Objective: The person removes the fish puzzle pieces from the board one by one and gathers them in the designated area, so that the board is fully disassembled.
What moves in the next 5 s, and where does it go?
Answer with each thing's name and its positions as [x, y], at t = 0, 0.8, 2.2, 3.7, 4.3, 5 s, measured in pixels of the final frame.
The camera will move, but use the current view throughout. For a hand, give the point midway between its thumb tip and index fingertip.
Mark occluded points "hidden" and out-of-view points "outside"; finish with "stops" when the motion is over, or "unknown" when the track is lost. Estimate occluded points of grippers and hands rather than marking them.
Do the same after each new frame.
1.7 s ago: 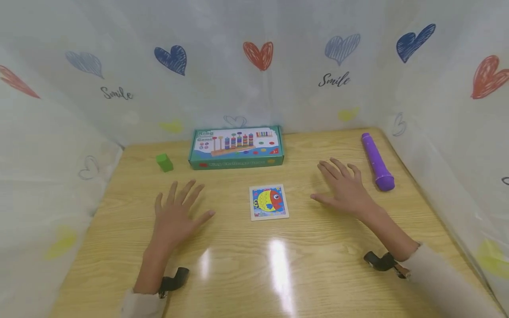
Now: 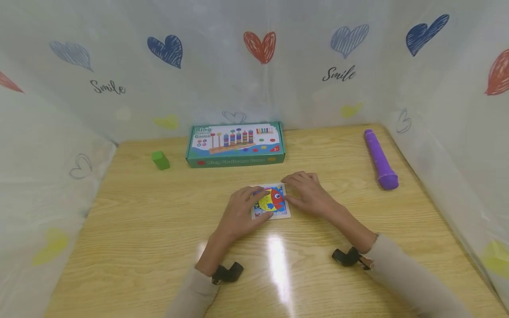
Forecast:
blue and red corner puzzle piece: [278, 190] [278, 190] [278, 190] [279, 190] [279, 187] [301, 181]
right hand: [281, 191] [275, 191] [273, 190] [276, 189] [281, 186] [302, 182]

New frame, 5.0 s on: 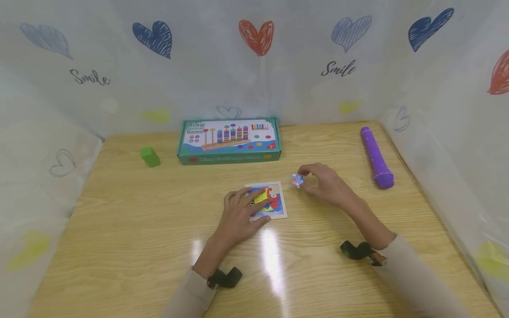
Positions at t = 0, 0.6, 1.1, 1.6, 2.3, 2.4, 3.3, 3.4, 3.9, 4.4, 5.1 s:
blue and red corner puzzle piece: [297, 180] [315, 179] [325, 178] [333, 178] stops
right hand: [299, 181] [317, 179] [327, 178] [335, 177] [338, 178] [339, 178] [334, 178] [331, 177] [314, 179] [295, 182] [277, 186]

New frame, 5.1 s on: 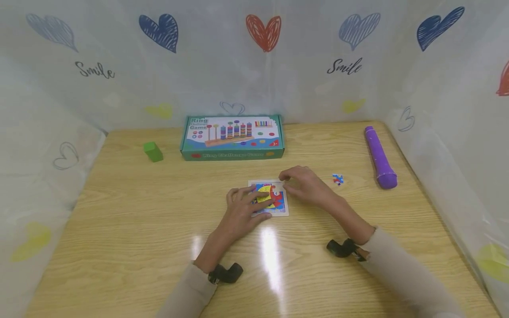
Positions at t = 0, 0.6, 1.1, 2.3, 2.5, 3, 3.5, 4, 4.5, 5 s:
yellow, red and blue edge puzzle piece: [267, 188] [267, 188] [267, 188] [269, 182] [273, 181] [286, 178] [299, 177] [306, 176] [312, 176] [318, 175]
right hand: [281, 184] [272, 186] [269, 187] [274, 180] [278, 180] [292, 179] [305, 177] [312, 176] [318, 176] [325, 176]

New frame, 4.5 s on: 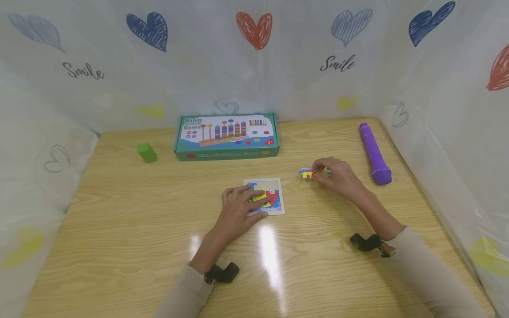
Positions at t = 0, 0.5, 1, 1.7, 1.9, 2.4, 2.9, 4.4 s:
yellow, red and blue edge puzzle piece: [307, 174] [313, 173] [316, 174] stops
right hand: [313, 174] [319, 174] [322, 174] [324, 175] [324, 176] [322, 175] [304, 178] [254, 188]

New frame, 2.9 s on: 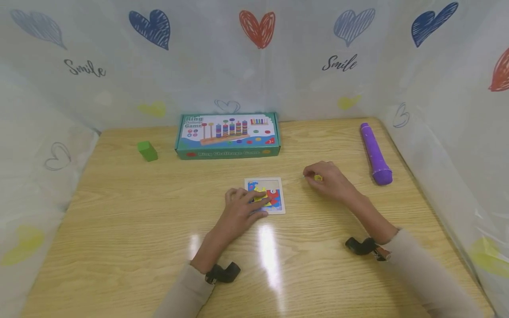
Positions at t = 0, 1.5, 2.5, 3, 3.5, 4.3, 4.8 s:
blue and yellow corner puzzle piece: [252, 185] [252, 185] [253, 187] [253, 187] [259, 182] [279, 177] [290, 175]
right hand: [305, 178] [255, 187] [254, 188] [255, 187] [263, 182] [283, 178] [294, 176]

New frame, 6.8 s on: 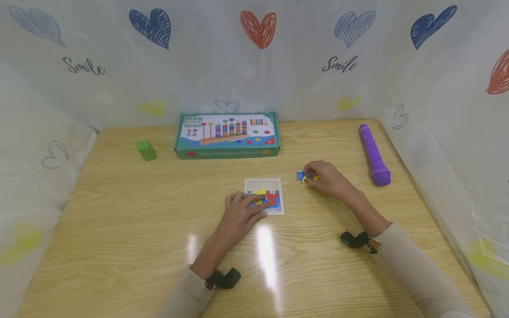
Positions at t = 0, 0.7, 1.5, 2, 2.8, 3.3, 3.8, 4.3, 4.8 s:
right hand: [305, 178] [304, 178] [282, 189] [276, 194] [275, 196] [276, 197] [276, 195] [274, 188] [276, 195]

